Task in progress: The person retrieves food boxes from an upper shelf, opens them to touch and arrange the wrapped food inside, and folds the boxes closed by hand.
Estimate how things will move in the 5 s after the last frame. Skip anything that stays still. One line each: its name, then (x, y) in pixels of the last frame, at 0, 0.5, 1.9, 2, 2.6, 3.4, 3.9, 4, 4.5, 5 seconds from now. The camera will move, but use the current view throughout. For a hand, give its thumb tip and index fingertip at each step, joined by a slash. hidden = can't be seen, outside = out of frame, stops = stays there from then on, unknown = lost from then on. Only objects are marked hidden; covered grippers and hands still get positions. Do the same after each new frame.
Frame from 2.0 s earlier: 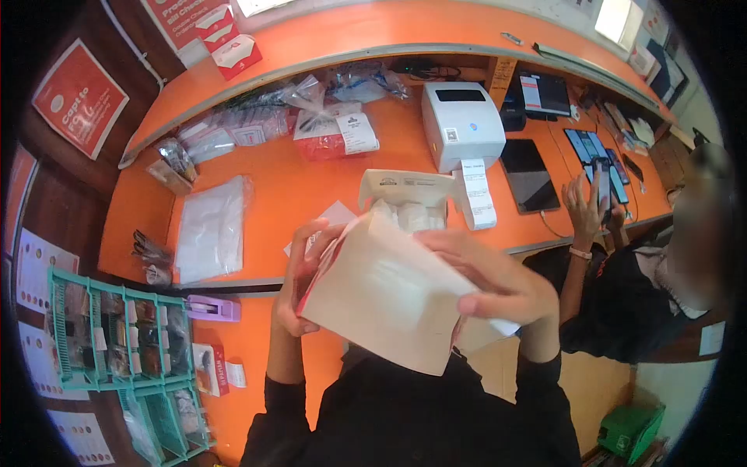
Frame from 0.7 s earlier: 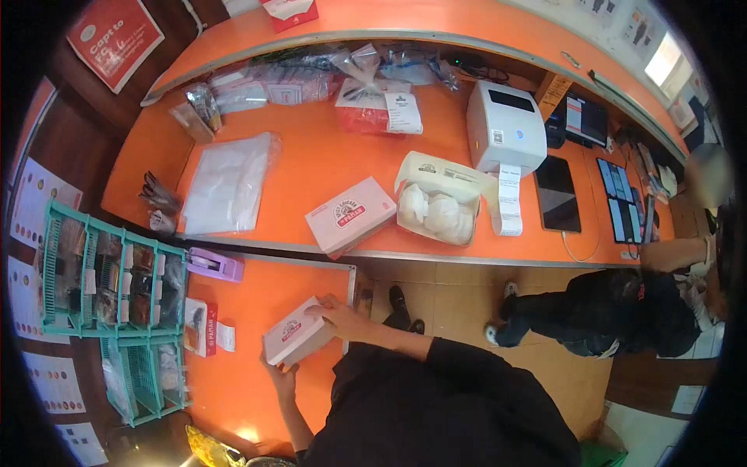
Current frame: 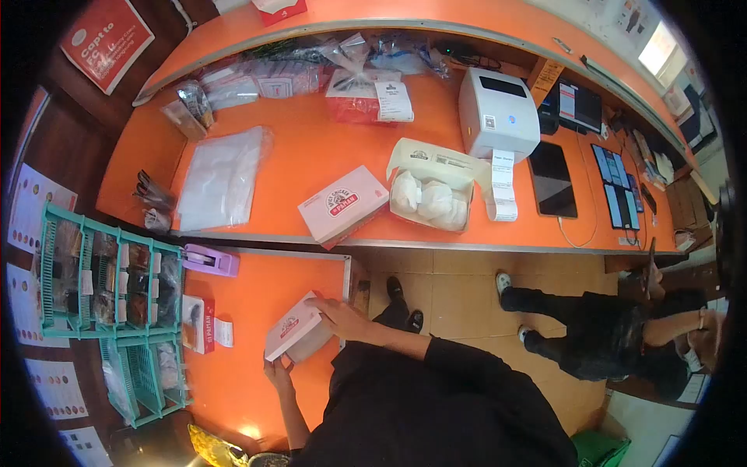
red and white Si Paman food box: (299, 329) (297, 333) (303, 331) (303, 332) (308, 332) (309, 332) (309, 333) (309, 332) (225, 307) (230, 2)
left hand: (272, 352)/(269, 345) (273, 354)/(263, 342) (268, 352)/(278, 348) (269, 352)/(278, 348) (284, 359)/(286, 356) (314, 364)/(294, 347) (325, 364)/(289, 348) (324, 364)/(285, 349) (242, 340)/(202, 324) (241, 35)/(194, 26)
right hand: (322, 317)/(309, 303) (321, 319)/(308, 304) (331, 331)/(314, 300) (331, 330)/(315, 299) (329, 342)/(312, 301) (338, 333)/(318, 320) (338, 332)/(318, 317) (341, 331)/(319, 316) (356, 322)/(339, 307) (581, 197)/(535, 157)

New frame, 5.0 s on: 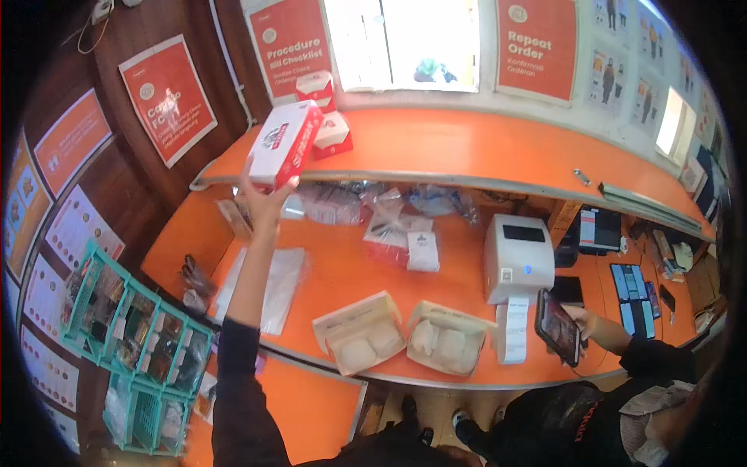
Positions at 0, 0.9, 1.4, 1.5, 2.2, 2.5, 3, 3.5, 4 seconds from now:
red and white Si Paman food box: (284, 144) (327, 119) stops
red and white Si Paman food box: (315, 86) (315, 86) (315, 86) (315, 86) (315, 86) (315, 86) (314, 85) (282, 59) (203, 134)
left hand: (292, 182)/(251, 158) (331, 133)/(310, 114) (329, 134)/(309, 114) (331, 136)/(311, 114) (316, 115)/(289, 101) (308, 101)/(299, 86) (308, 97)/(302, 83) (275, 83)/(265, 80) (208, 177)/(187, 179)
right hand: (579, 344)/(540, 311) (583, 346)/(542, 324) (579, 347)/(537, 328) (577, 348)/(537, 329) (564, 363)/(525, 346) (556, 367)/(522, 347) (548, 354)/(525, 344) (468, 412)/(460, 411) (437, 425)/(434, 423)

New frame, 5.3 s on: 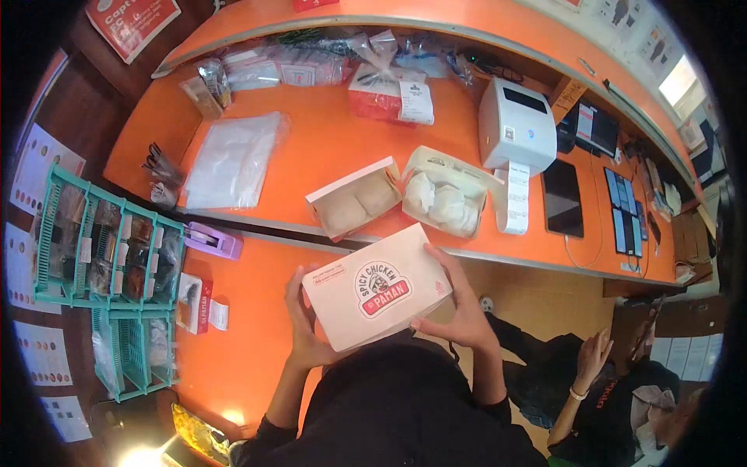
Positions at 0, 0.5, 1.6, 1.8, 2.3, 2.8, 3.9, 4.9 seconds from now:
red and white Si Paman food box: (376, 287) (388, 309) (429, 331) (427, 333) (448, 365) (396, 343) (332, 386) (373, 374)
left hand: (370, 344)/(296, 269) (368, 360)/(328, 259) (370, 386)/(370, 268) (370, 386)/(368, 270) (403, 413)/(420, 353) (378, 385)/(356, 338) (288, 378)/(285, 373) (305, 370)/(308, 362)
right hand: (413, 324)/(429, 249) (422, 344)/(428, 283) (526, 305)/(503, 310) (523, 310)/(488, 297) (477, 295)/(462, 307) (454, 339)/(438, 327) (365, 388)/(348, 388) (401, 367)/(387, 368)

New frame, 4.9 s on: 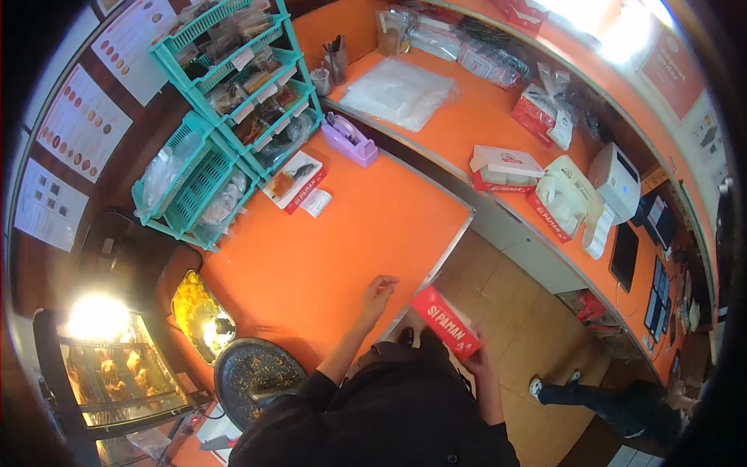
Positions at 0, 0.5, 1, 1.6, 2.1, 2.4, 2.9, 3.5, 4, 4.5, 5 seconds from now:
red and white Si Paman food box: (446, 321) (451, 310) (468, 294) (479, 289) (489, 279) (496, 279) (494, 284) (533, 284) (521, 288) (523, 288) (513, 286)
left hand: (392, 287)/(396, 282) (372, 286)/(377, 283) (430, 313)/(431, 255) (442, 256)/(439, 241) (449, 245)/(458, 243) (457, 250)/(464, 250) (457, 244)/(467, 248) (508, 316)/(518, 234) (501, 323)/(530, 257) (506, 322)/(531, 257) (484, 252)/(484, 248)
right hand: (475, 323)/(458, 322) (478, 316)/(465, 314) (501, 316)/(499, 304) (541, 315)/(535, 282) (541, 296)/(544, 277) (553, 283)/(548, 286) (543, 304)/(546, 293) (555, 318)/(560, 287) (541, 307)/(535, 292) (537, 305)/(533, 288) (558, 312)/(554, 287)

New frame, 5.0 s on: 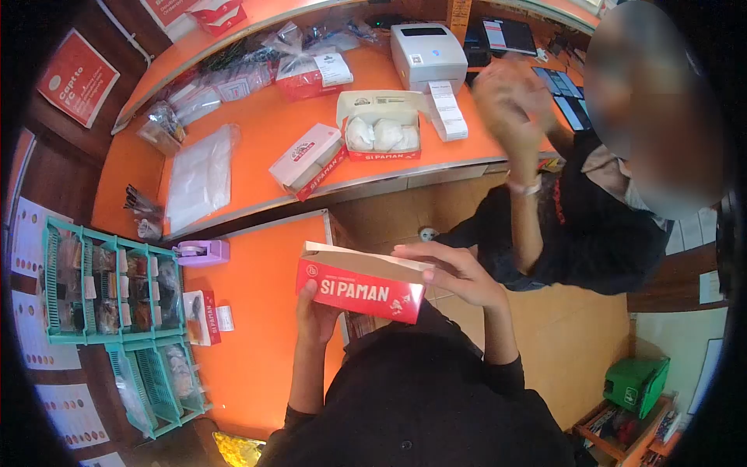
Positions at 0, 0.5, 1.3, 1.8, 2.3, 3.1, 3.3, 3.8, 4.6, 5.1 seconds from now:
red and white Si Paman food box: (362, 284) (372, 284) (385, 275) (396, 281) (389, 274) (378, 284) (363, 250) (365, 239) (391, 243) (395, 235)
left hand: (311, 282)/(326, 262) (322, 282)/(336, 267) (348, 285)/(321, 258) (391, 280)/(378, 266) (346, 268)/(340, 263) (347, 298)/(365, 255) (342, 284)/(346, 234) (372, 277)/(351, 239) (401, 285)/(369, 244) (402, 274)/(374, 231)
right hand: (423, 273)/(400, 250) (421, 271)/(407, 258) (407, 271)/(425, 249) (397, 286)/(411, 259) (417, 272)/(432, 250) (409, 244)/(408, 227) (387, 223)/(390, 196) (376, 231)/(388, 198) (415, 265)/(413, 258) (428, 231)/(425, 227)

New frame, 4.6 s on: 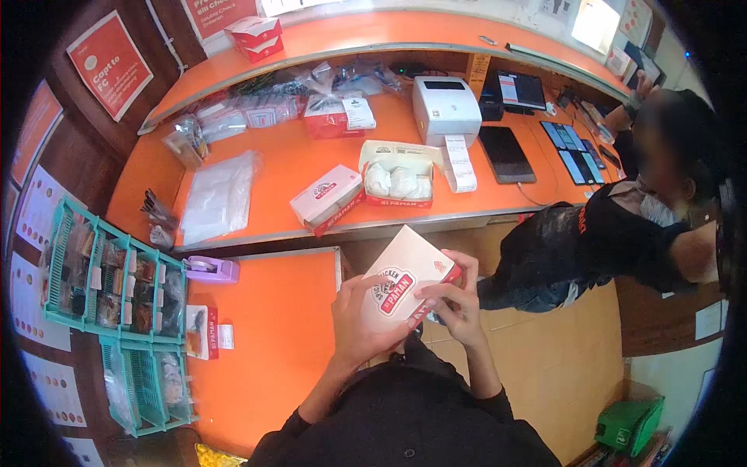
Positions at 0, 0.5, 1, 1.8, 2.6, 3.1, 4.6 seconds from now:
red and white Si Paman food box: (405, 283) (407, 276) (351, 166) (246, 15) stops
left hand: (410, 320)/(385, 282) (411, 311)/(389, 271) (365, 221)/(319, 183) (260, 17)/(242, 12) (262, 28)/(228, 37) (257, 32)/(243, 38) (325, 228)/(294, 204)
right hand: (424, 303)/(423, 297) (437, 275)/(435, 271) (428, 167)/(434, 138) (391, 168)/(396, 151) (396, 168)/(398, 155) (404, 152)/(400, 147) (433, 180)/(436, 172)

